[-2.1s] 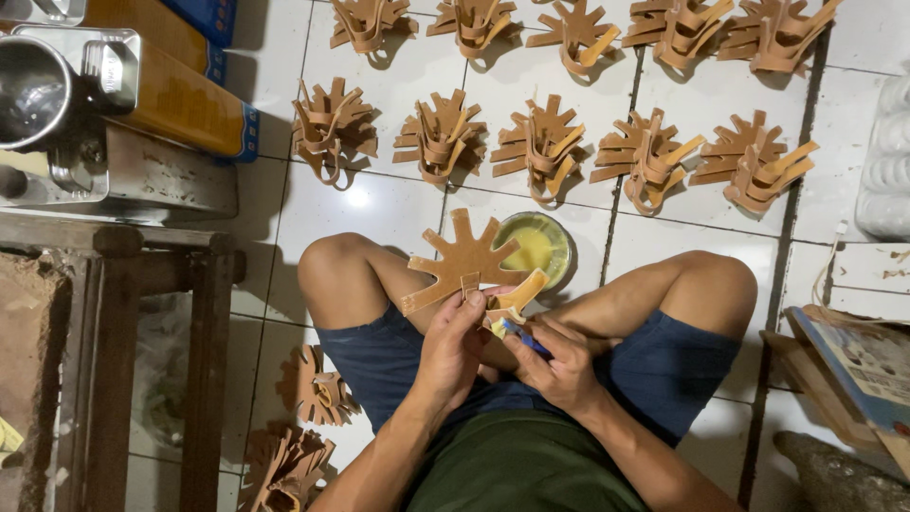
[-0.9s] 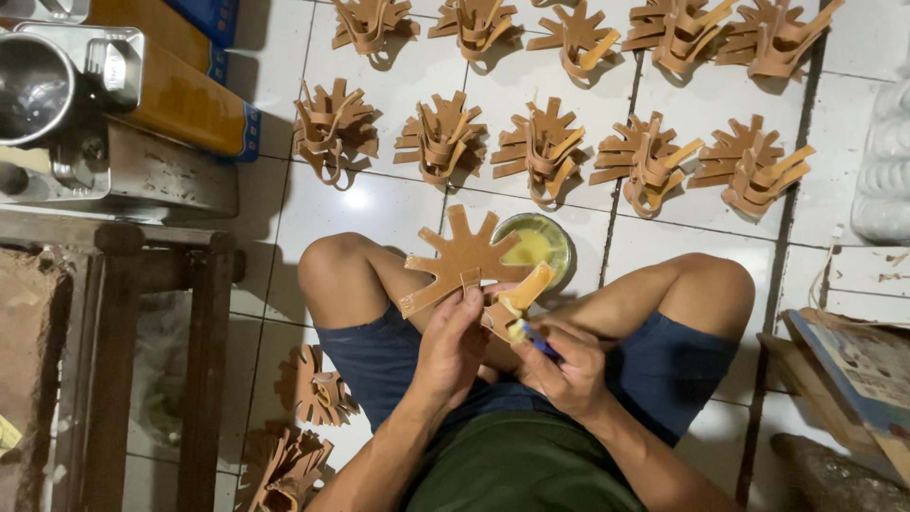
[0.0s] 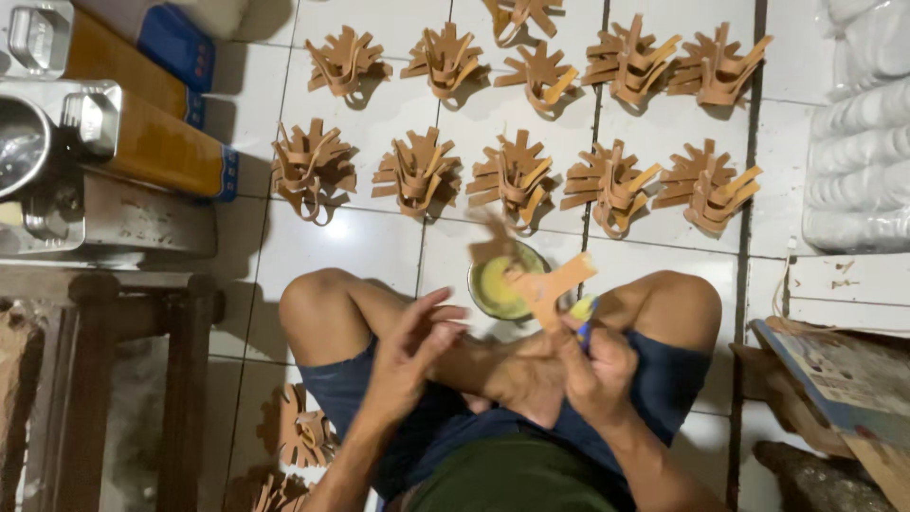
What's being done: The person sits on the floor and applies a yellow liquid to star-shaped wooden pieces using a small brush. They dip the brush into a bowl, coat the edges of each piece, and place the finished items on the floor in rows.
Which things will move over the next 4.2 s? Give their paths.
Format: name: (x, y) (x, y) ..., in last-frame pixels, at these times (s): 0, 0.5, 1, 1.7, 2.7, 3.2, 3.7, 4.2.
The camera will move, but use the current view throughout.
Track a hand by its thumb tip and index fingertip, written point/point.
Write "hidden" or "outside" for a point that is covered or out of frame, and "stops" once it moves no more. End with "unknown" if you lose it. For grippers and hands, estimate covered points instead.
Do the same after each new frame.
blue toothbrush: (584, 324) (590, 232) outside (526, 198) (583, 265) (476, 314) (540, 301) (496, 334)
tan star-shaped piece: (537, 282) (546, 207) (435, 4) (441, 69) stops
tan star-shaped piece: (304, 430) (304, 430) (304, 430) (304, 430) (275, 404) (454, 307) (502, 327) (453, 329)
left hand: (446, 329)/(448, 292) (361, 286)/(351, 269) (352, 266)/(348, 261) (353, 261)/(348, 261) (256, 408)/(250, 385) (428, 345)/(412, 311) (430, 365)/(389, 327) (431, 342)/(429, 330)
right hand: (557, 327)/(562, 313) (559, 243)/(554, 236) outside/(453, 8) (510, 206)/(506, 211) (564, 280)/(560, 271) (454, 342)/(459, 317) (520, 348)/(507, 329) (475, 347)/(472, 336)

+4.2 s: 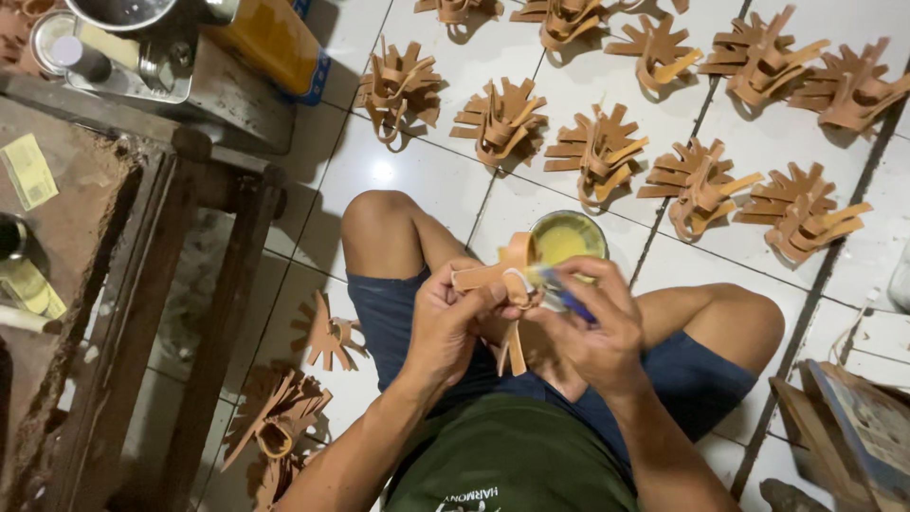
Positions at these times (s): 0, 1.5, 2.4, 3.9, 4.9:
blue toothbrush: (563, 294) (567, 278) (547, 308) (506, 300) (525, 286)
tan star-shaped piece: (506, 284) (529, 308) (529, 308) (505, 305) (508, 311)
left hand: (494, 285)/(494, 275) (506, 300)/(512, 278) (506, 296)/(515, 299) (484, 292)/(494, 295) (490, 288)/(496, 294)
right hand: (537, 303)/(540, 290) (556, 319)/(549, 282) (540, 315)/(551, 290) (498, 316)/(506, 296) (504, 307)/(532, 243)

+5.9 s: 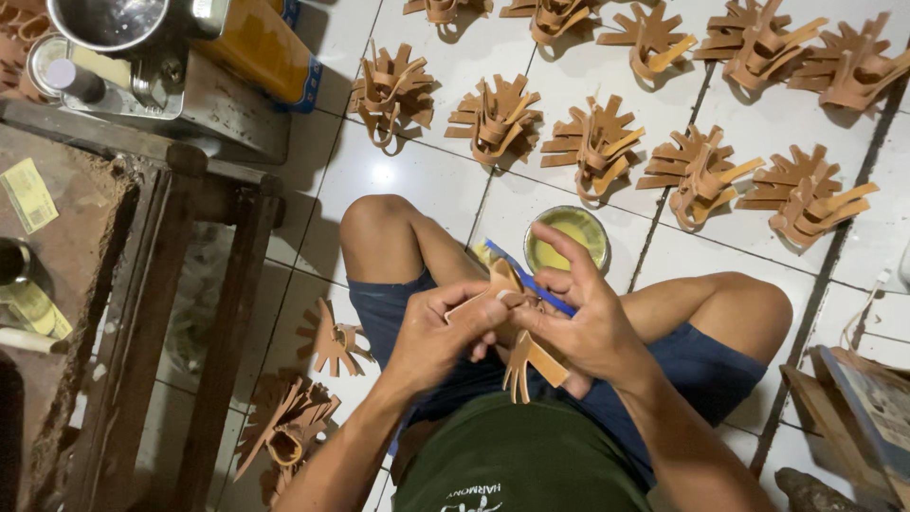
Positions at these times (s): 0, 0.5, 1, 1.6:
blue toothbrush: (530, 282) (540, 276) (521, 259) (626, 238)
tan star-shaped piece: (518, 324) (465, 331) (486, 297) (393, 321)
left hand: (490, 299)/(505, 300) (452, 308)/(453, 317) (458, 304)/(447, 283) (390, 329)/(395, 295)
right hand: (517, 315)/(535, 230) (511, 312)/(511, 262) (504, 288)/(503, 266) (628, 260)/(621, 252)

